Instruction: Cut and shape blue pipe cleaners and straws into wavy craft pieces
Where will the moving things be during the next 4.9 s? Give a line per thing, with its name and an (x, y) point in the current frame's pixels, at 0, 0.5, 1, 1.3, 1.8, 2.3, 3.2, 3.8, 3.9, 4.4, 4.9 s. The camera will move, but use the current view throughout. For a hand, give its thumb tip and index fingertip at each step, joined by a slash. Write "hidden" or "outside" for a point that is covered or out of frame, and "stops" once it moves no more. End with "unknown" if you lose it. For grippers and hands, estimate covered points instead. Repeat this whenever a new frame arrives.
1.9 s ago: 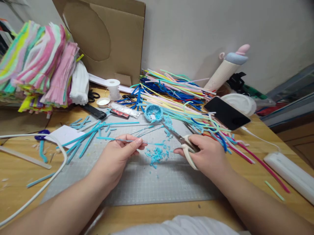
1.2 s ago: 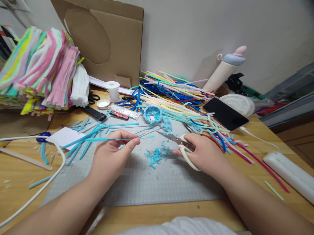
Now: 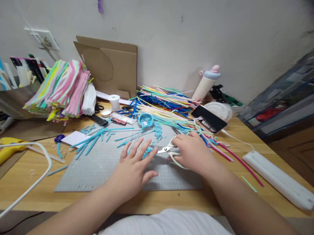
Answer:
white-handled scissors: (170, 149) (173, 151) (186, 140) (184, 141) (184, 138) (182, 134) (185, 138) stops
pile of blue fuzz trimmings: (148, 153) (148, 153) (148, 153) (148, 153) (148, 153) (148, 153) (148, 153) (148, 153) (150, 164) (147, 163) (147, 167)
left hand: (155, 172)/(159, 151) (164, 172)/(161, 148) (147, 141)/(156, 136) (149, 138)/(159, 133) (168, 150)/(169, 145) (143, 165)/(150, 153) (125, 177)/(132, 159) (131, 162)/(136, 148) (136, 156)/(139, 146) (132, 150)/(139, 138) (122, 152)/(127, 139)
right hand: (172, 155)/(176, 149) (177, 156)/(179, 149) (184, 145)/(193, 145) (181, 145)/(190, 144) (187, 142)/(191, 143) (181, 140)/(180, 134) (138, 154)/(132, 148) (168, 149)/(158, 144) (161, 149)/(153, 145) (157, 140)/(148, 137) (139, 154)/(132, 165)

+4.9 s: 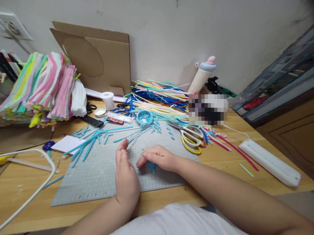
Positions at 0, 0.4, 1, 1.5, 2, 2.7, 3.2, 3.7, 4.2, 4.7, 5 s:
pile of blue fuzz trimmings: (152, 167) (155, 173) (153, 167) (153, 167) (157, 166) (131, 166) (94, 155) (64, 145) (37, 137) stops
left hand: (125, 155)/(128, 140) (152, 168)/(136, 141) (157, 169)/(139, 137) (158, 179)/(154, 161) (159, 168)/(161, 169) (140, 168)/(139, 171) unknown
right hand: (144, 155)/(137, 167) (162, 139)/(147, 149) (155, 156)/(140, 162) (170, 130)/(156, 135) (168, 130)/(157, 135) (163, 140)/(155, 136) outside/(110, 187) (137, 173)/(123, 168) (165, 152)/(154, 154) (161, 151)/(155, 142) (153, 160)/(146, 138)

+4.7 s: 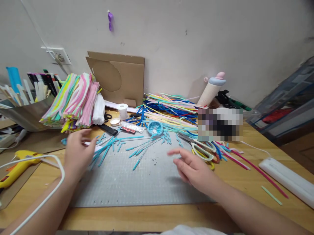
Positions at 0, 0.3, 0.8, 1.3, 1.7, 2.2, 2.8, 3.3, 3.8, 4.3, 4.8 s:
black lighter: hidden hidden (136, 114) (135, 111) (130, 114) (119, 104) (168, 148) (171, 153) (179, 145) (178, 139) (170, 150)
trimmed blue pipe cleaner: (140, 159) (140, 159) (140, 159) (140, 159) (140, 159) (140, 159) (140, 159) (143, 157) (161, 153) (160, 143) (158, 145)
left hand: (96, 138)/(93, 130) (121, 131)/(125, 127) (131, 118)/(132, 116) (136, 114)/(135, 111) (132, 118)/(135, 114) (124, 124)/(124, 105) (154, 185)/(176, 161) (137, 167)/(135, 170) (152, 160)/(151, 165) (155, 145)/(152, 145) (148, 148)/(147, 150)
right hand: (174, 162)/(167, 153) (165, 171)/(159, 148) (167, 161)/(162, 150) (167, 160)/(162, 150) (167, 159)/(162, 149) (166, 158)/(162, 149) (169, 148)/(158, 149) (169, 150)/(169, 150) (170, 142)/(168, 142) (171, 136)/(171, 137) (167, 149)/(164, 152)

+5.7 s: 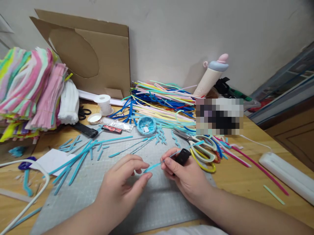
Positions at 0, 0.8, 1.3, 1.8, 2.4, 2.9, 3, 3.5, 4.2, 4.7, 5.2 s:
white-handled scissors: (196, 144) (193, 141) (199, 137) (171, 167) (181, 157) (192, 149) (192, 148) (195, 148) stops
black lighter: (181, 159) (155, 172) (155, 172) (155, 172) (155, 172) (155, 172) (155, 172) (152, 173) (172, 155) (179, 149) (162, 156)
trimmed blue pipe cleaner: (157, 165) (135, 147) (136, 147) (136, 148) (121, 141) (132, 144) (132, 144) (137, 148) (147, 155) (152, 157) (151, 155)
left hand: (146, 173)/(150, 170) (128, 152)/(126, 161) (129, 155)/(126, 164) (127, 159)/(125, 168) (114, 148)/(114, 155) (123, 150)/(123, 151) (122, 149)/(121, 151) (126, 152)/(123, 158) (135, 160)/(131, 164) (141, 164)/(138, 167) (142, 164)/(138, 168)
right hand: (165, 158)/(165, 158) (198, 147)/(197, 143) (198, 144)/(195, 139) (168, 180)/(173, 170) (185, 164)/(185, 159) (201, 152)/(194, 145) (203, 151)/(197, 143) (156, 178)/(155, 172) (167, 159)/(163, 154) (178, 145)/(170, 147) (160, 155)/(162, 166)

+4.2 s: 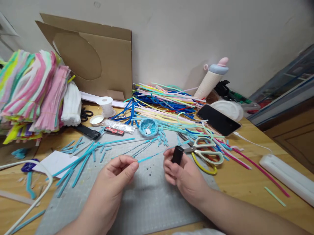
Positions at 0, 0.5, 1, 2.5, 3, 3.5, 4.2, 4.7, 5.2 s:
black lighter: (177, 157) (183, 152) (166, 158) (169, 170) (170, 172) (172, 171) (176, 167) (179, 163) (182, 160)
trimmed blue pipe cleaner: (151, 157) (156, 159) (156, 158) (157, 158) (159, 166) (161, 166) (161, 165) (160, 164) (160, 162)
left hand: (140, 162)/(136, 166) (146, 166)/(142, 169) (147, 166)/(143, 170) (147, 165)/(144, 173) (152, 170)/(149, 178) (151, 170)/(148, 178) (152, 170)/(148, 176) (150, 169)/(147, 176) (150, 168)/(146, 176)
right hand: (172, 162)/(166, 156) (182, 147)/(173, 149) (164, 157)/(165, 168) (166, 151)/(166, 178) (162, 158)/(170, 181) (163, 158)/(172, 180) (167, 154)/(176, 175) (170, 150)/(179, 172) (174, 147)/(183, 169)

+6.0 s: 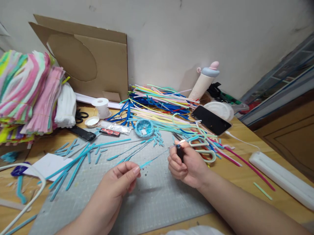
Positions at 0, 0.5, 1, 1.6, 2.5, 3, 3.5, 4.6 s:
black lighter: (180, 153) (182, 151) (180, 150) (206, 135) (191, 133) (180, 153) (166, 175) (165, 174)
trimmed blue pipe cleaner: (153, 160) (153, 160) (153, 160) (151, 166) (151, 168) (151, 168) hidden hidden
trimmed blue pipe cleaner: (135, 152) (135, 152) (135, 152) (135, 152) (134, 152) (136, 148) (155, 165) (156, 167)
left hand: (142, 166)/(138, 175) (142, 166)/(139, 174) (141, 166)/(138, 175) (133, 171)/(131, 174) (120, 162)/(115, 166) (125, 158)/(122, 161) (145, 173)/(140, 180) (146, 174)/(141, 181)
right hand: (174, 142)/(182, 162) (176, 141)/(184, 161) (179, 136)/(182, 160) (200, 131)/(203, 138) (193, 123)/(187, 133) (182, 136)/(174, 157) (159, 159)/(166, 184) (157, 161)/(166, 183)

